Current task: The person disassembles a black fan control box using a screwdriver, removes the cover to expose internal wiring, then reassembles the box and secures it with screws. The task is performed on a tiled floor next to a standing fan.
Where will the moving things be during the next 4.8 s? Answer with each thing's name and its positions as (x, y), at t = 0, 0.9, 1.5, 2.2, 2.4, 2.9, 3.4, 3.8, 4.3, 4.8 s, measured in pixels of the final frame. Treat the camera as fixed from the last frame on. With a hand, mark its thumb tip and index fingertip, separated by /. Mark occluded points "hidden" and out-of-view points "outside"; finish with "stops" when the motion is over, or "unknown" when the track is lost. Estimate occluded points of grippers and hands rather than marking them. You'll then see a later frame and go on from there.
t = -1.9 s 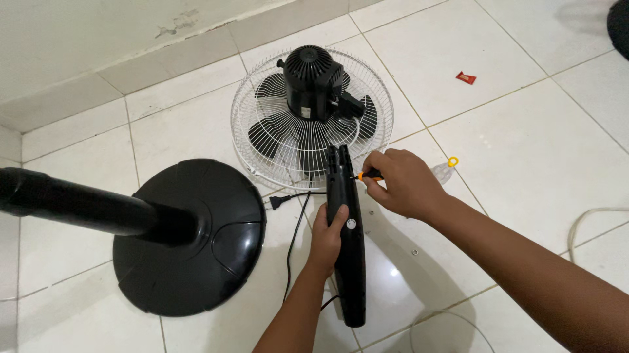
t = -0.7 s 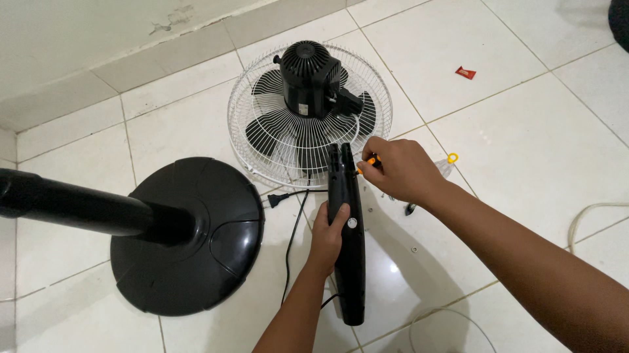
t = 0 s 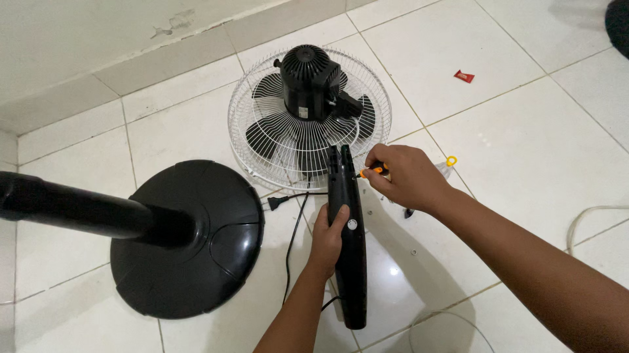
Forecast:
orange and black screwdriver: (374, 172) (377, 169) (380, 165) (379, 162) (371, 155) (366, 159) (358, 167) (364, 161) (372, 151) (369, 159)
right hand: (367, 174)/(373, 166) (373, 178)/(377, 170) (379, 174)/(380, 165) (368, 170)/(381, 157) (365, 161)/(376, 146) (360, 162)/(374, 152) (343, 158)/(366, 150) (343, 160)/(356, 150) (368, 154)/(372, 145) (363, 164)/(371, 153)

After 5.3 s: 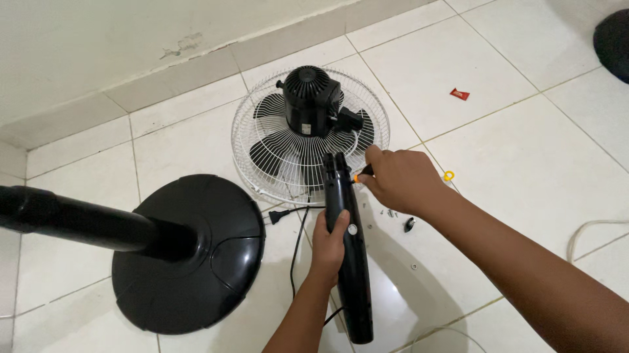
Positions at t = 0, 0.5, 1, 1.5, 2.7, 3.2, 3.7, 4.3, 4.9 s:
black fan control box: (349, 245) (347, 244) (343, 243) (340, 241) (335, 242) stops
orange and black screwdriver: (365, 174) (365, 171) (364, 173) (368, 172) (361, 181) (364, 181) (368, 183) (365, 188) (368, 182)
left hand: (345, 210)/(344, 209) (345, 210)/(342, 210) (340, 210)/(339, 212) (340, 209)/(335, 209) (340, 208)/(328, 207) (342, 209)/(330, 205) (345, 211)/(331, 206) (351, 214)/(335, 211) (352, 214)/(336, 210)
right hand: (357, 176)/(379, 169) (355, 176)/(374, 165) (357, 175)/(380, 172) (359, 177)/(375, 171) (354, 178)/(369, 183) (357, 179)/(371, 180) (361, 192)/(363, 184) (365, 198)/(362, 186) (362, 185)/(370, 183)

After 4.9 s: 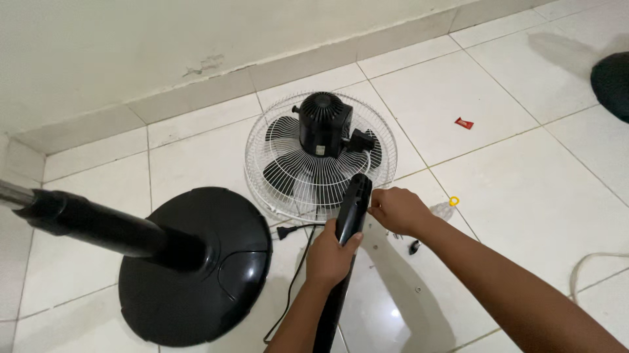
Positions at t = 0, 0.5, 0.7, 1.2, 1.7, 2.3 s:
black fan control box: (341, 259) (340, 252) (337, 249) (350, 238) (333, 224) (321, 213)
orange and black screwdriver: (375, 206) (378, 209) (383, 203) (372, 224) (390, 215) (375, 275)
left hand: (360, 236)/(344, 231) (359, 230)/(341, 224) (359, 228)/(340, 218) (328, 197)/(346, 203) (332, 228)/(347, 239) (312, 216)/(334, 226)
right hand: (369, 209)/(377, 207) (371, 210)/(374, 206) (378, 208)/(380, 209) (353, 223)/(361, 227) (381, 213)/(381, 221) (375, 281)/(376, 272)

